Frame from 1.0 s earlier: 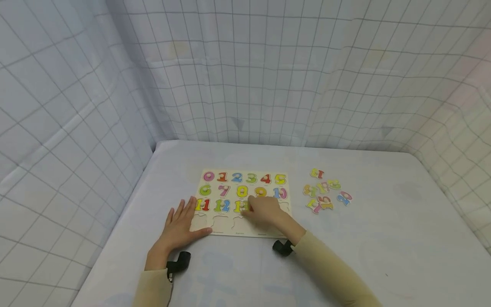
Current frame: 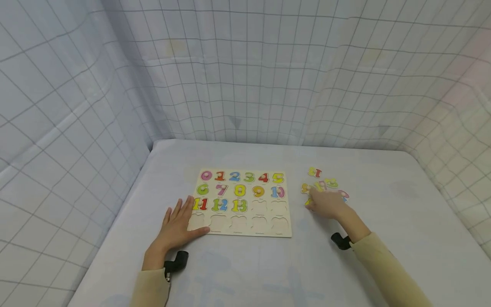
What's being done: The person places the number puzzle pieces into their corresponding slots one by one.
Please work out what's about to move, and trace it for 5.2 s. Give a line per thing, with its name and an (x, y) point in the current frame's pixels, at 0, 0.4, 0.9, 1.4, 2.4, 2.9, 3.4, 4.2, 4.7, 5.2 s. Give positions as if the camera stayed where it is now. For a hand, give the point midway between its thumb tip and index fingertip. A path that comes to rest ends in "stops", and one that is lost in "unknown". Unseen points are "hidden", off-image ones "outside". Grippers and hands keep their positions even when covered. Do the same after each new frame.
pink and yellow number 14 piece: (310, 204) (310, 205) (297, 211) (265, 208) (257, 207) stops
yellow and red number 15 piece: (324, 204) (324, 204) (324, 204) (324, 204) (324, 204) (324, 204) (324, 204) (324, 204) (318, 206) (288, 206)
right hand: (302, 205) (301, 207) (290, 209) (260, 206) (252, 207) (252, 208) (285, 194) (316, 203) (311, 205) (281, 206)

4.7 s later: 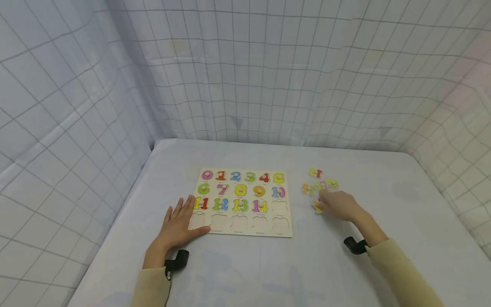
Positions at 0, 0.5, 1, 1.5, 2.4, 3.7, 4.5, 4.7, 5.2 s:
yellow and red number 15 piece: (318, 206) (288, 206) (279, 206) stops
green and orange number 16 piece: (308, 189) (308, 189) (308, 189) (308, 189) (308, 189) (308, 189) (284, 197) (265, 200) (210, 213)
right hand: (311, 206) (281, 206) (271, 206) (271, 208) (272, 208) (304, 192) (279, 199) (259, 200) (205, 210)

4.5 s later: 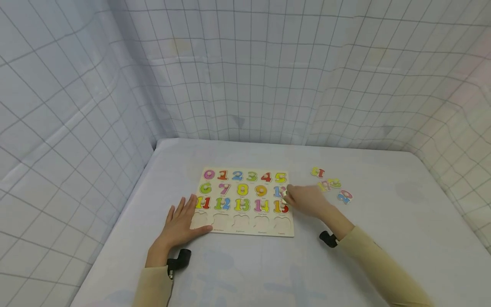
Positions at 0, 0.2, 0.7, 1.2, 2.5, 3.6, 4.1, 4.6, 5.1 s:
green and orange number 16 piece: (285, 197) (267, 200) (212, 213) (198, 222) stops
yellow and pink number 17 piece: (325, 186) (325, 186) (325, 186) (325, 186) (325, 186) hidden hidden (316, 188) (264, 205)
right hand: (281, 199) (260, 200) (207, 209) (190, 220) (194, 223) (305, 182) (318, 185) (309, 186) (258, 204)

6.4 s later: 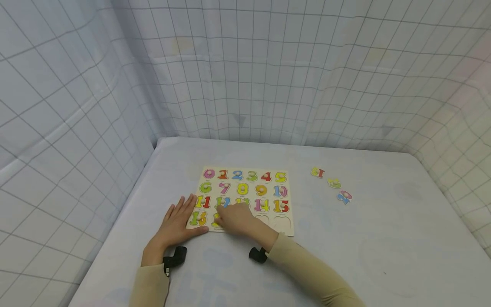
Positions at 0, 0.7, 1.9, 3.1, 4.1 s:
red and yellow number 18 piece: (318, 172) (318, 172) (316, 171) (287, 183) (240, 220)
right hand: (212, 219) (215, 220) (309, 172) (283, 185) (234, 219)

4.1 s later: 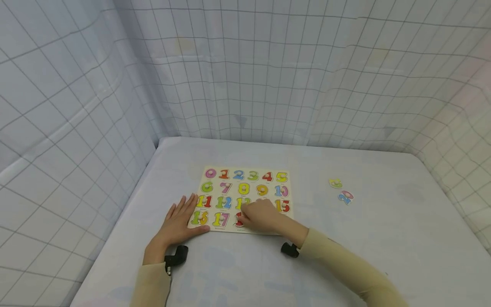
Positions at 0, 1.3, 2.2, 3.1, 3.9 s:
green and yellow number 19 piece: (335, 183) (335, 183) hidden (321, 184) (266, 220)
right hand: (235, 220) (235, 223) (323, 182) (317, 184) (260, 221)

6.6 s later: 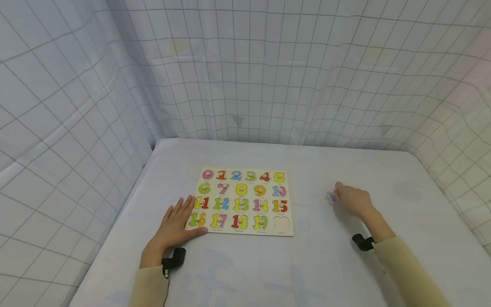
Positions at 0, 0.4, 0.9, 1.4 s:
blue and pink number 20 piece: (332, 197) (304, 204) (280, 220) hidden
right hand: (328, 196) (300, 205) (275, 219) unknown

